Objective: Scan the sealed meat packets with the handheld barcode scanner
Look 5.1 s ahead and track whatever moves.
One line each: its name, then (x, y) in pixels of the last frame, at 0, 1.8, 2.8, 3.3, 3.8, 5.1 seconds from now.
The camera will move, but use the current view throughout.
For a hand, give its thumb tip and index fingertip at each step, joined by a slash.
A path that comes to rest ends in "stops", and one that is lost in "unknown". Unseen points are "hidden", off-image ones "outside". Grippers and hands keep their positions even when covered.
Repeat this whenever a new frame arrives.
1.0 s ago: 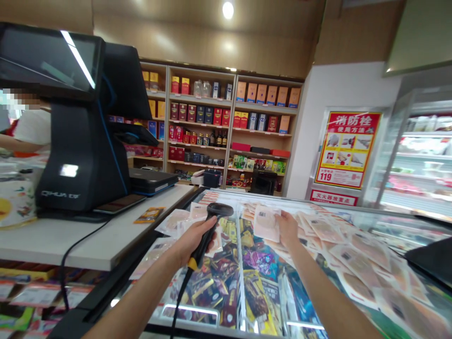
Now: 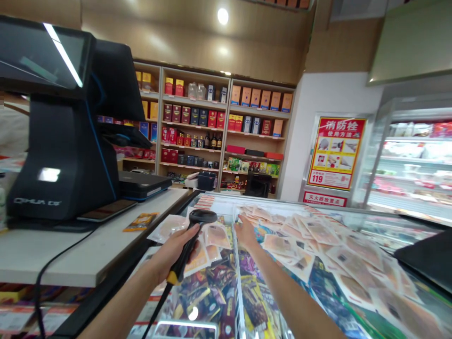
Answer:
black and yellow handheld barcode scanner: (191, 241) (221, 248) (220, 245) (212, 241) (163, 242) (196, 232)
sealed meat packet: (278, 245) (274, 241) (266, 222) (261, 223) (218, 228) (217, 223)
left hand: (199, 225)/(202, 237) (228, 229)/(230, 242) (227, 228)/(228, 243) (221, 226)/(221, 237) (176, 222)/(176, 233) (206, 220)/(203, 234)
right hand: (236, 225)/(236, 215) (279, 247)/(281, 230) (271, 226)/(271, 226) (267, 228)/(266, 226) (223, 224)/(225, 220) (248, 222)/(250, 221)

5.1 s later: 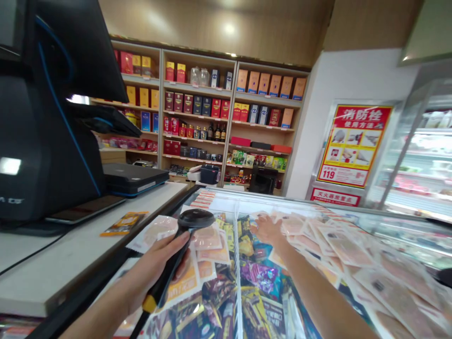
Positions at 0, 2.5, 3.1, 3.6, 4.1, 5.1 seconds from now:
black and yellow handheld barcode scanner: (178, 252) (195, 283) (205, 284) (136, 269) (89, 279) (206, 274)
sealed meat packet: hidden (276, 246) (272, 247) (232, 244) (192, 242) (225, 265)
left hand: (193, 234)/(188, 253) (207, 260)/(210, 272) (218, 261)/(218, 276) (156, 240)/(156, 255) (112, 248)/(112, 266) (221, 252)/(217, 269)
right hand: (251, 226)/(254, 224) (279, 230)/(279, 229) (277, 231)/(275, 228) unknown

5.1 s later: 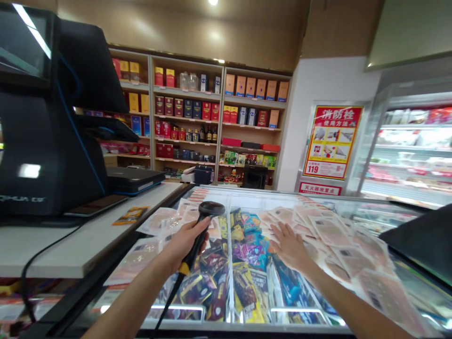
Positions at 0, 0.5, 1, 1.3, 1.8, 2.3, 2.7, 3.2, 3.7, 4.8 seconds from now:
black and yellow handheld barcode scanner: (201, 234) (204, 233) (201, 233) (196, 234) (186, 235) (197, 240) (196, 240) (178, 234) (129, 244) (191, 238)
sealed meat packet: hidden (271, 229) (266, 228) (246, 239) (246, 217) (247, 216) (246, 216) (242, 215) (201, 224) (209, 244)
left hand: (210, 218)/(208, 231) (214, 217)/(212, 230) (210, 217)/(209, 230) (206, 217)/(204, 230) (193, 218)/(194, 230) (204, 223)/(206, 235) (202, 220)/(206, 233) (188, 216)/(189, 229) (143, 222)/(145, 235) (199, 219)/(201, 231)
right hand: (272, 241)/(272, 226) (267, 225)/(269, 225) (264, 227)/(266, 234) (249, 237)/(253, 241) (251, 220)/(250, 217) (254, 216)/(254, 213) (254, 217)/(253, 214) (249, 215)/(249, 214) (213, 223)/(214, 222) (262, 239)/(261, 233)

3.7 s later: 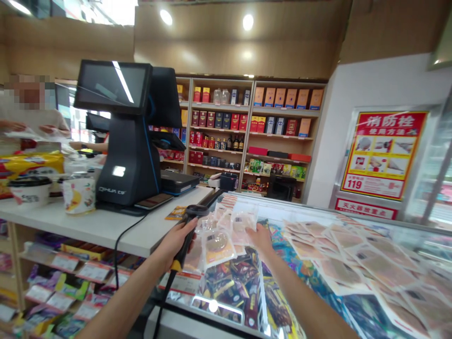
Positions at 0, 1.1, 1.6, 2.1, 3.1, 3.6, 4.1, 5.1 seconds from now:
black and yellow handheld barcode scanner: (188, 235) (236, 239) (237, 238) (235, 237) (254, 239) (241, 236) (219, 230) (228, 225)
sealed meat packet: (244, 228) (251, 248) stops
sealed meat packet: hidden (301, 248) (291, 246) (283, 244) (295, 226) (293, 224) (252, 224) (245, 215)
left hand: (199, 218)/(197, 230) (244, 223)/(244, 235) (246, 223)/(245, 234) (244, 222)/(242, 233) (261, 223)/(261, 236) (249, 221)/(249, 232) (228, 216)/(227, 225) (235, 212)/(235, 223)
right hand: (248, 229)/(248, 228) (299, 254)/(297, 248) (292, 253)/(295, 246) (287, 254)/(287, 246) (303, 230)/(301, 231) (299, 228)/(297, 228) (258, 223)/(261, 220) (252, 219)/(257, 211)

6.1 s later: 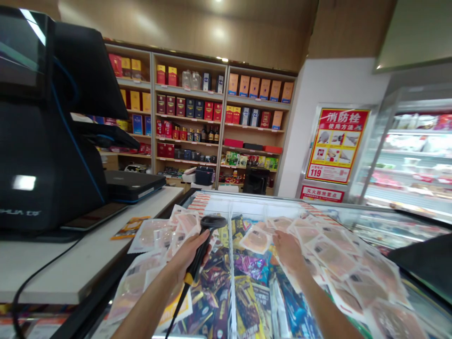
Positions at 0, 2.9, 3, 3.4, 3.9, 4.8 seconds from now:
black and yellow handheld barcode scanner: (202, 248) (170, 245) (165, 246) (171, 240) (203, 234) (204, 241)
sealed meat packet: (257, 239) hidden (219, 231) (210, 230) (218, 232) (218, 232)
left hand: (209, 230)/(210, 243) (178, 227)/(180, 235) (174, 227)/(176, 236) (179, 222)/(180, 232) (208, 219)/(209, 230) (211, 226)/(212, 235)

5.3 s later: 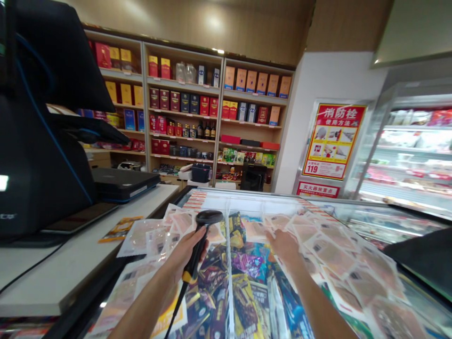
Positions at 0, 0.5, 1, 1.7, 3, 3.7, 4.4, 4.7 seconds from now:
black and yellow handheld barcode scanner: (199, 243) (197, 243) (197, 243) (207, 256) (139, 261) (187, 255) (198, 255) (208, 252)
sealed meat packet: (256, 232) (260, 235) (264, 239) (263, 228) (192, 249) (211, 260) stops
sealed meat packet: hidden hidden hidden hidden (265, 239) (265, 238) (266, 224) (260, 226)
left hand: (207, 227)/(207, 237) (205, 227)/(205, 236) (205, 227)/(206, 238) (217, 241)/(218, 251) (154, 239)/(153, 252) (199, 236)/(196, 249) (207, 235)/(209, 248) (214, 234)/(216, 247)

